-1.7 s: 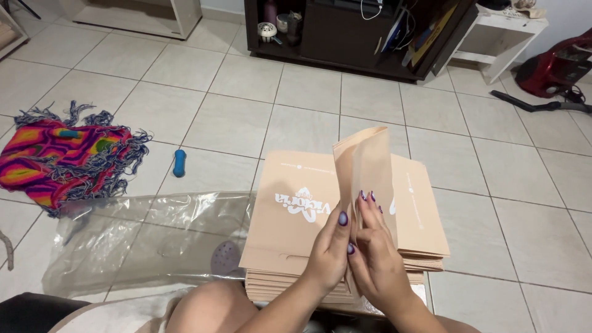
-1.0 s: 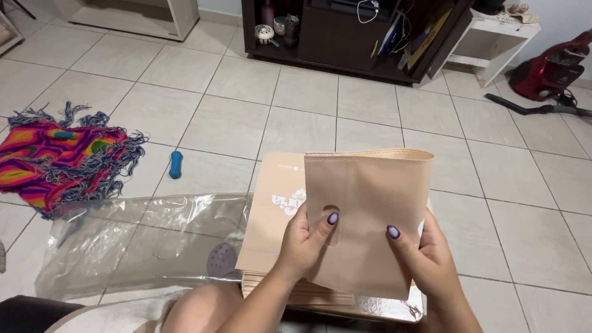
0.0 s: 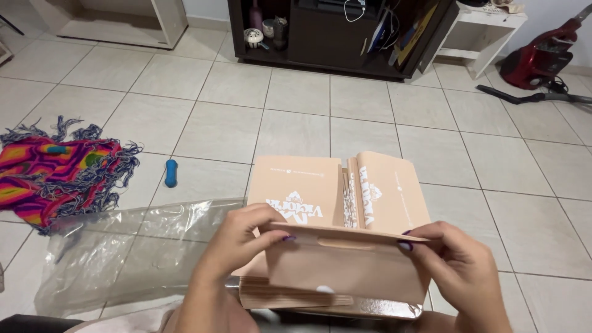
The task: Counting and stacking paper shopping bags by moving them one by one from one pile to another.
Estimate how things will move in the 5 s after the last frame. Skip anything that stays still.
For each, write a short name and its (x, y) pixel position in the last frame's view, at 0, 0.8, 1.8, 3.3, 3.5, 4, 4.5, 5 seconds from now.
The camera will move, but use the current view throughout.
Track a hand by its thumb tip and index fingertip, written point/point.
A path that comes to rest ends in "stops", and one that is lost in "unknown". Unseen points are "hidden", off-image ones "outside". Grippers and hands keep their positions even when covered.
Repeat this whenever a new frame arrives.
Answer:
peach shopping bag with white logo: (347, 261) (344, 190) (400, 199) (389, 204) stops
peach shopping bag with white logo: (296, 199) (296, 199) (296, 199) (296, 199) (296, 199) (296, 199) (296, 199) (279, 210)
left hand: (287, 234)/(285, 234) (276, 197)/(279, 196) (284, 198)/(293, 193) (258, 185)/(266, 182) (230, 180)/(239, 177) (235, 177)/(242, 173) (228, 175)/(235, 171) (188, 175)/(187, 169)
right hand: (410, 247)/(408, 244) (412, 218)/(421, 193) (410, 208)/(430, 183) (358, 220)/(360, 201) (361, 210)/(366, 192) (299, 287)/(296, 265) (302, 283)/(299, 267) (316, 257)/(308, 249)

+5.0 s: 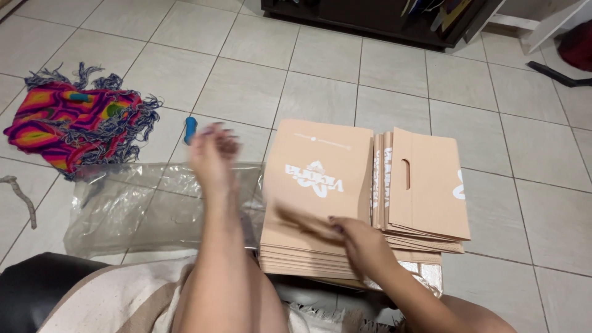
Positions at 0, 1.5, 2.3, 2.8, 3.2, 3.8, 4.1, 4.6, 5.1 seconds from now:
peach shopping bag with white logo: (319, 180) (438, 209) (370, 170) (396, 215) (402, 227) (389, 235) (375, 211) (467, 177) (437, 186)
left hand: (216, 133)/(215, 126) (351, 198)/(354, 189) (347, 202)/(352, 187) (349, 195)/(352, 172) (363, 203)/(360, 193) (351, 191)/(352, 187) (328, 171)/(328, 165) (296, 169)/(285, 158) (297, 192)/(281, 186)
right hand: (341, 232)/(332, 222) (538, 217)/(534, 199) (360, 233)/(353, 207) (428, 214)/(422, 183) (415, 222)/(418, 201) (413, 220)/(411, 213) (386, 238)/(385, 210) (455, 212)/(476, 194) (452, 225)/(463, 205)

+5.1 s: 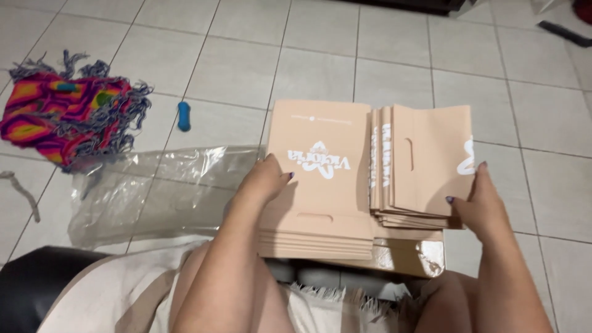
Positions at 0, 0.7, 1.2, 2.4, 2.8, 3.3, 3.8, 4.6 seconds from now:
peach shopping bag with white logo: (432, 160) (472, 165) stops
peach shopping bag with white logo: (319, 168) (319, 168) (319, 168) (392, 123) (411, 118) (372, 151) (388, 198) (367, 263)
left hand: (291, 174)/(275, 168) (285, 172)/(277, 168) (282, 150)/(277, 140) (295, 133)/(293, 115) (354, 173)/(358, 141) (354, 190)/(362, 172) (351, 185)/(358, 172) (368, 256)/(370, 251)
right hand: (453, 200)/(465, 178) (470, 179)/(495, 155) (326, 237)/(317, 224) (483, 160)/(493, 142) (429, 196)/(445, 169) (371, 227)/(368, 184) (427, 190)/(429, 162) (402, 238)/(409, 186)

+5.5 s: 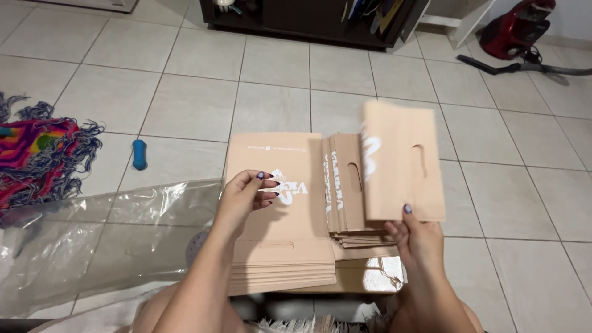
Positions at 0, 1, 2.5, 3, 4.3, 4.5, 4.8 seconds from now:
peach shopping bag with white logo: (402, 162) (400, 180) stops
peach shopping bag with white logo: (282, 199) (282, 199) (362, 158) (368, 177) (342, 225) (350, 221) (360, 185)
left hand: (262, 176)/(269, 177) (228, 162)/(235, 159) (270, 171)/(259, 184) (333, 229)/(342, 201) (314, 207)/(328, 207) (326, 233)/(333, 227) (330, 220)/(326, 204)
right hand: (407, 205)/(410, 202) (279, 262)/(275, 242) (444, 188)/(444, 187) (360, 231)/(360, 227) (365, 223)/(363, 203) (374, 216)/(377, 196) (407, 204)/(415, 179)

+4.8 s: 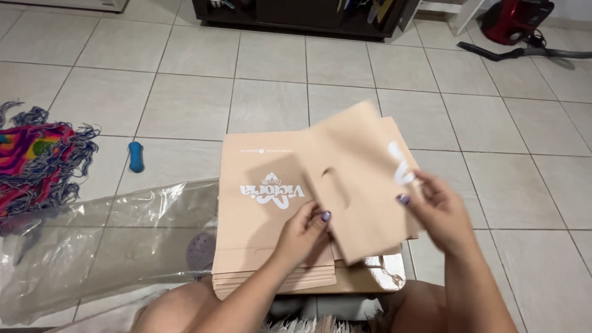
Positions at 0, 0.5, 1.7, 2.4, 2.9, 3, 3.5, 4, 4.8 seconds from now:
peach shopping bag with white logo: (356, 180) (388, 174) (370, 175) stops
peach shopping bag with white logo: (270, 199) (270, 199) (270, 199) (270, 199) (261, 197) (262, 188) (342, 155) (335, 171) (336, 212)
left hand: (326, 217)/(322, 200) (358, 245)/(345, 205) (210, 162)/(217, 149) (210, 157)/(217, 149) (173, 154)/(176, 144) (136, 158)/(133, 149) (255, 162)/(256, 163) (320, 233)/(324, 203) (294, 213)/(303, 193)
right hand: (404, 198)/(412, 172) (417, 194)/(429, 179) (290, 271)/(281, 252) (290, 266)/(286, 251) (286, 259)/(292, 243) (303, 241)/(298, 231) (434, 167)/(430, 148) (326, 242)/(335, 230) (388, 193)/(381, 174)

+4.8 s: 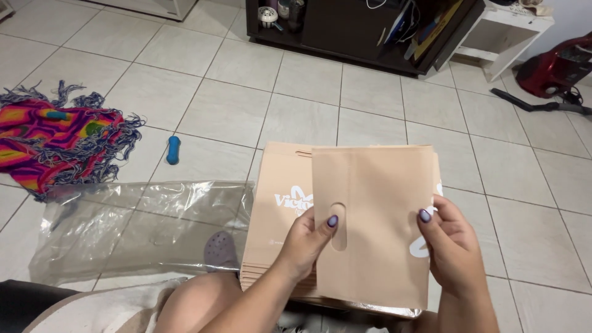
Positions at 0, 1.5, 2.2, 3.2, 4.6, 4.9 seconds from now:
peach shopping bag with white logo: (373, 224) (385, 210) (361, 215) (416, 198) stops
peach shopping bag with white logo: (285, 203) (285, 203) (285, 203) (285, 203) (368, 169) (361, 160)
left hand: (334, 219)/(341, 204) (269, 172)/(297, 169) (333, 200)/(327, 185) (246, 157)/(254, 160) (278, 160)/(282, 163) (324, 207)/(331, 195)
right hand: (424, 214)/(418, 197) (454, 208)/(468, 203) (398, 220)/(393, 208) (306, 268)/(300, 245) (448, 203)/(450, 184) (392, 227)/(396, 205)

